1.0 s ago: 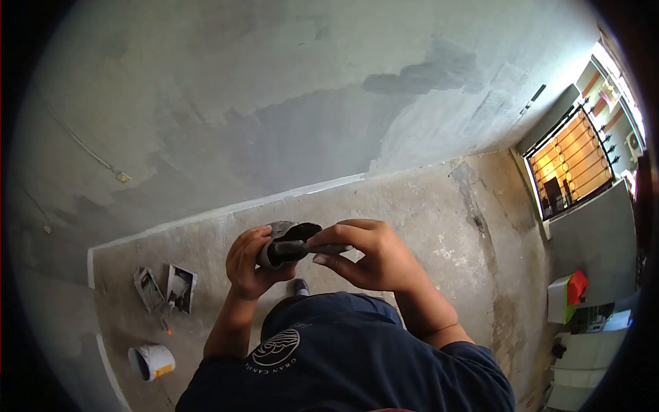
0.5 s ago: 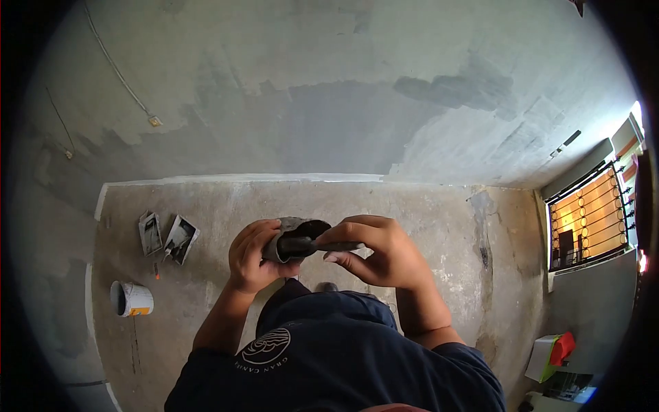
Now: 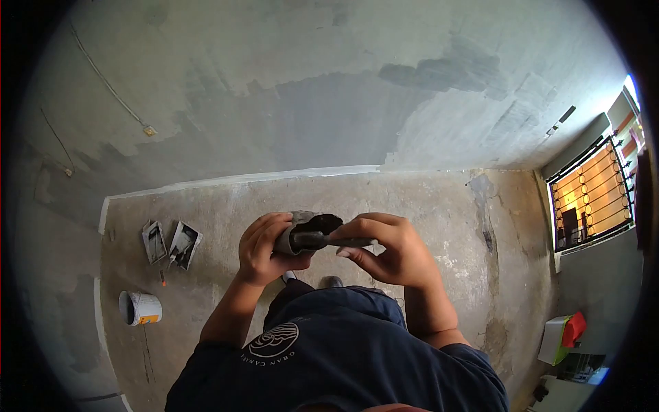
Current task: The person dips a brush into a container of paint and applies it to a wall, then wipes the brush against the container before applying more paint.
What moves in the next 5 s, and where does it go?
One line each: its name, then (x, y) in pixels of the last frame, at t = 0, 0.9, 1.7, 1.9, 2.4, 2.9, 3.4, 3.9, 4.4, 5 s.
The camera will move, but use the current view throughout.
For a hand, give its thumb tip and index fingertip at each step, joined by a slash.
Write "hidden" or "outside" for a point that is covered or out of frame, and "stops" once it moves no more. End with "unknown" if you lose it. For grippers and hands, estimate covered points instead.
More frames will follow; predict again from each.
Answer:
small gray paint container: (305, 232) (263, 198) (186, 170) (185, 171) (205, 164) (240, 156) (285, 162) (302, 186) (295, 212) (301, 209)
gray paintbrush: (329, 241) (292, 184) (195, 156) (199, 162) (205, 157) (253, 158) (311, 167) (333, 186) (331, 202) (354, 212)
left hand: (316, 252)/(287, 224) (272, 221)/(251, 186) (192, 188)/(179, 166) (191, 187)/(177, 165) (209, 177)/(196, 155) (242, 173)/(232, 147) (287, 186)/(275, 152) (307, 206)/(289, 174) (308, 229)/(278, 205) (318, 221)/(288, 199)
right hand: (340, 252)/(338, 234) (320, 172)/(315, 167) (208, 160)/(211, 156) (212, 159)/(216, 153) (209, 163)/(213, 153) (258, 165)/(261, 155) (320, 173)/(326, 165) (342, 191)/(347, 181) (343, 208)/(346, 197) (375, 231)/(386, 215)

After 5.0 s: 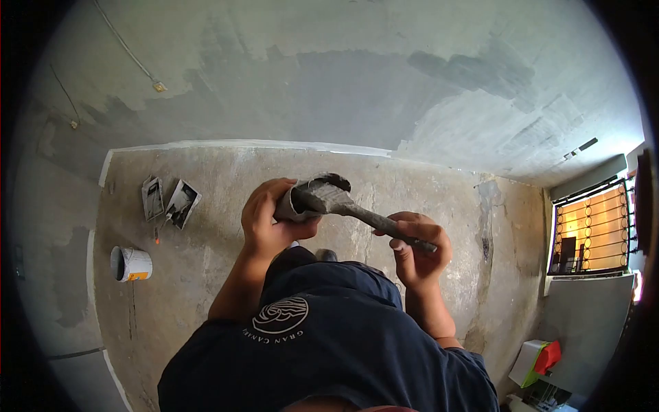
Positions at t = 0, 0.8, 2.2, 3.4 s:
small gray paint container: (305, 199) (309, 195) (310, 176) (244, 250)
gray paintbrush: (362, 214) (365, 176) (390, 206) (306, 239)
left hand: (321, 214)/(292, 186) (313, 223)/(301, 175) (314, 202)/(302, 151) (250, 277)/(239, 230)
right hand: (382, 240)/(397, 224) (417, 145)/(396, 154) (433, 252)/(438, 218) (370, 214)/(331, 217)

